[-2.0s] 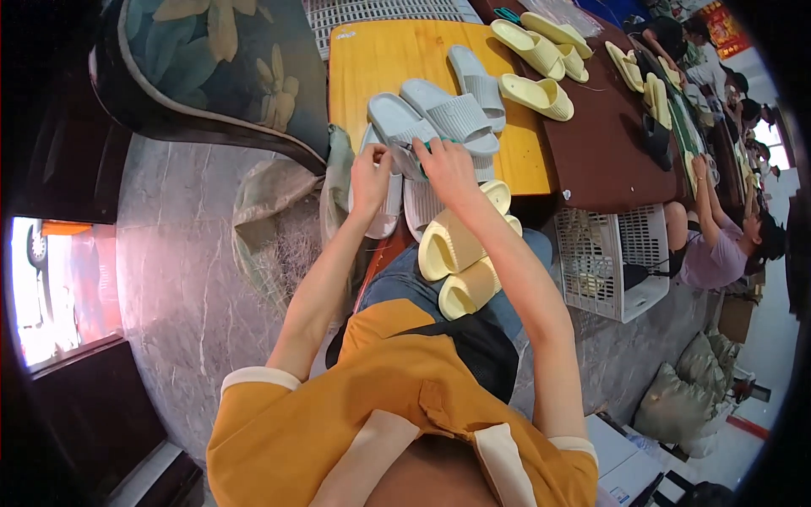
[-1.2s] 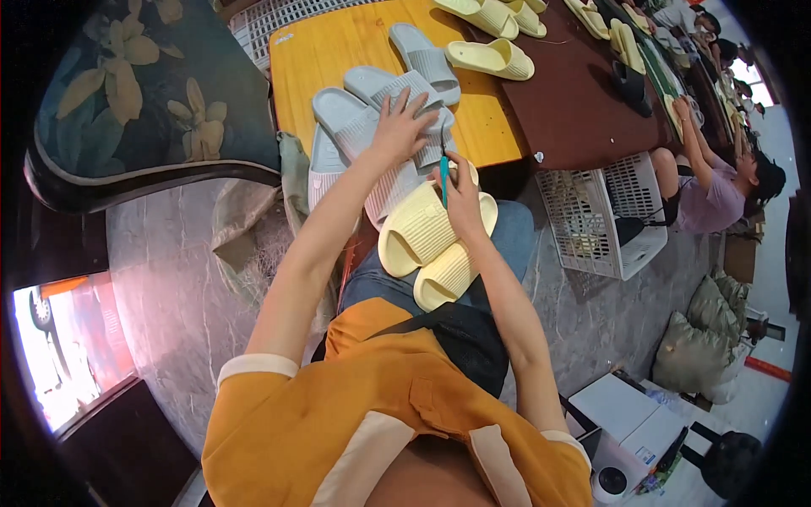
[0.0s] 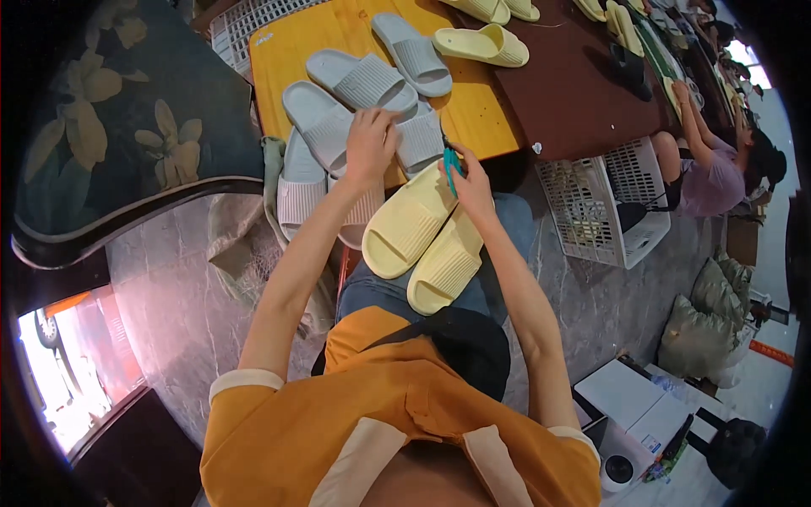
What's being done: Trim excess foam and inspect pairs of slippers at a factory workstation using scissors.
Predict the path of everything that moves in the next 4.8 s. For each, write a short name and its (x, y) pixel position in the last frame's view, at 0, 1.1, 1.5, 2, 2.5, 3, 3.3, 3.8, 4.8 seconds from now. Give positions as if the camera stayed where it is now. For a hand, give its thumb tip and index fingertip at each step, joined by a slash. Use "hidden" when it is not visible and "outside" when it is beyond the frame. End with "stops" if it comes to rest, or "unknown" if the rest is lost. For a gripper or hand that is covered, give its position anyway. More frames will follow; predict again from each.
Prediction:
teal-handled scissors: (450, 165) (446, 133) (455, 134) (478, 133) (484, 126) stops
yellow slipper: (408, 224) (408, 224) (408, 224) (408, 224) (408, 224) (402, 222) (402, 221) (411, 219) (424, 218)
left hand: (393, 128)/(397, 118) (413, 111)/(415, 110) (406, 120)/(408, 117) (295, 251)/(297, 244) (352, 238)/(347, 220) (459, 252)/(458, 235) stops
right hand: (448, 165)/(451, 145) (448, 143)/(453, 117) (452, 139)/(466, 129) (477, 136)/(486, 133) (463, 181)/(460, 174) (447, 182)/(448, 179) (451, 173)/(454, 171) (540, 145)/(543, 148) (549, 148)/(544, 145)

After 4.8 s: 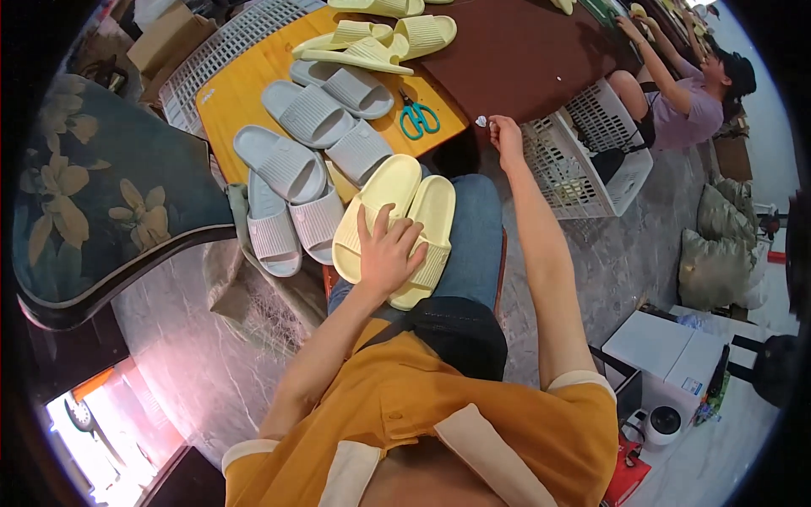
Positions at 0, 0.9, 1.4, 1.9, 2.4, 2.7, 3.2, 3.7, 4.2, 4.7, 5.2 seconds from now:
yellow slipper: (374, 218) (372, 216) (377, 215) (373, 216) (383, 214) (373, 216) (363, 217) (358, 255) (386, 267) (448, 248) (542, 15)
yellow slipper: (424, 245) (423, 242) (429, 242) (425, 242) (434, 241) (418, 244) (428, 230) (458, 307) (447, 291) (505, 270) (547, 23)
left hand: (421, 243)/(416, 228) (421, 244)/(415, 229) (424, 243)/(418, 228) (422, 244)/(417, 228) (420, 244)/(414, 227) (385, 238)/(372, 205) (333, 249)/(324, 227) (303, 224)/(314, 214) (351, 227)/(359, 212) (331, 217)/(333, 207) (331, 209)/(324, 194)
right hand: (494, 117)/(488, 116) (476, 119)/(481, 119) (488, 124)/(495, 126) (478, 118)/(486, 117) (485, 125)/(493, 126) (462, 207)/(462, 201) (446, 260)/(460, 208) (499, 293)/(461, 285) (451, 289)/(438, 232) (530, 253)/(516, 240) (414, 142)/(404, 138)

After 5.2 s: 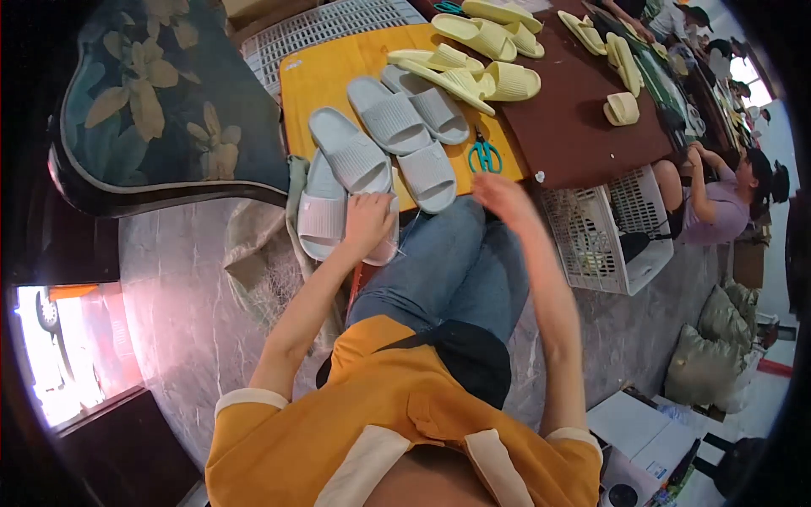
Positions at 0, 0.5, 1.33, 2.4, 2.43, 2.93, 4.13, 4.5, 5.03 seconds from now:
grey slipper: (374, 218) (386, 201) (437, 252) (435, 256) (435, 256) (436, 249) (434, 254) (434, 250) (432, 247)
grey slipper: (427, 172) (442, 189) (493, 259) (498, 256) (498, 256) (498, 256) (497, 254) (499, 257) (515, 258)
left hand: (397, 212)/(395, 196) (387, 170)/(392, 172) (486, 270)/(469, 261) (482, 270)/(473, 257) (482, 270)/(473, 258) (486, 270)/(475, 257) (388, 246)/(390, 233) (419, 308)/(405, 253) (252, 285)/(252, 265)
right hand: (491, 180)/(483, 173) (473, 205)/(464, 195) (514, 283)/(506, 278) (441, 200)/(444, 200) (444, 197)/(448, 197) (551, 181)/(551, 183) (504, 289)/(527, 253) (508, 290)/(528, 257) (533, 288)/(541, 272)

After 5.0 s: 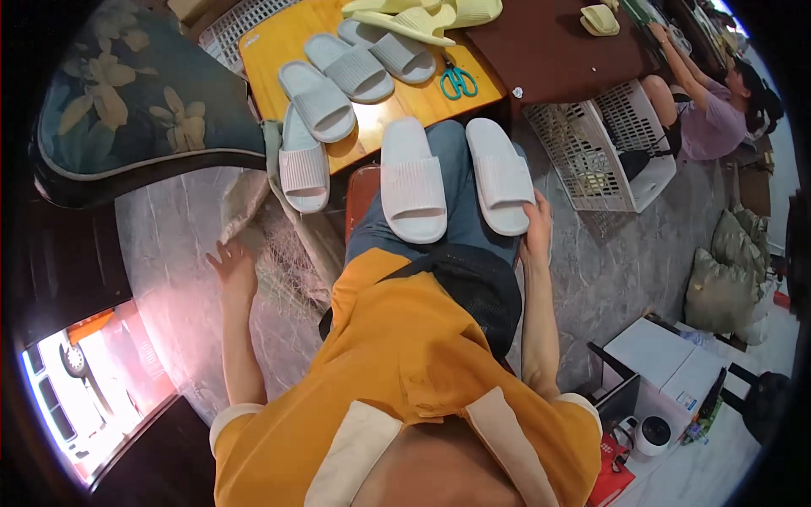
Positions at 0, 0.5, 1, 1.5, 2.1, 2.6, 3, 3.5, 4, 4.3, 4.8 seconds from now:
grey slipper: (303, 162) (303, 162) (303, 162) (303, 162) (303, 162) (307, 178) (379, 193) (410, 173) (404, 165) (401, 166) (398, 173)
grey slipper: (412, 181) (402, 173) (435, 230) (444, 200) (571, 38) (612, 34) (651, 33) stops
grey slipper: (499, 176) (500, 172) (499, 240) (502, 229) (591, 76) (633, 67) (662, 63) stops
grey slipper: (317, 101) (317, 101) (317, 101) (317, 101) (313, 104) (311, 113) (413, 121) (492, 151) (463, 181) stops
left hand: (241, 260)/(237, 240) (370, 206)/(364, 172) (378, 201)/(402, 186) (377, 157)/(384, 154) (316, 113)/(286, 91) (321, 123)/(301, 117) (408, 135)/(393, 132) (444, 181)/(438, 178) (470, 179)/(454, 172) (467, 184)/(448, 180) (468, 187)/(453, 179)
right hand: (525, 204)/(531, 188) (542, 207)/(547, 187) (544, 225)/(533, 202) (542, 219)/(530, 207) (627, 97)/(609, 91) (473, 135)/(461, 129) (464, 152)/(465, 130) (522, 199)/(537, 170) (482, 239)/(492, 217) (467, 147)/(464, 144) (417, 130)/(418, 127)

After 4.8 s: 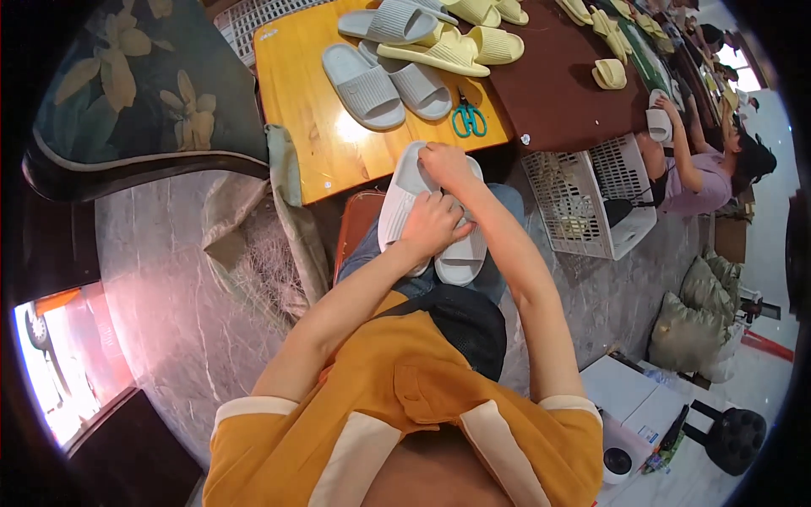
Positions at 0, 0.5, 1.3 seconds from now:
grey slipper: (405, 205) (410, 205) (421, 200)
right hand: (423, 162)/(425, 159) (434, 146)/(436, 145) (524, 151)/(531, 142)

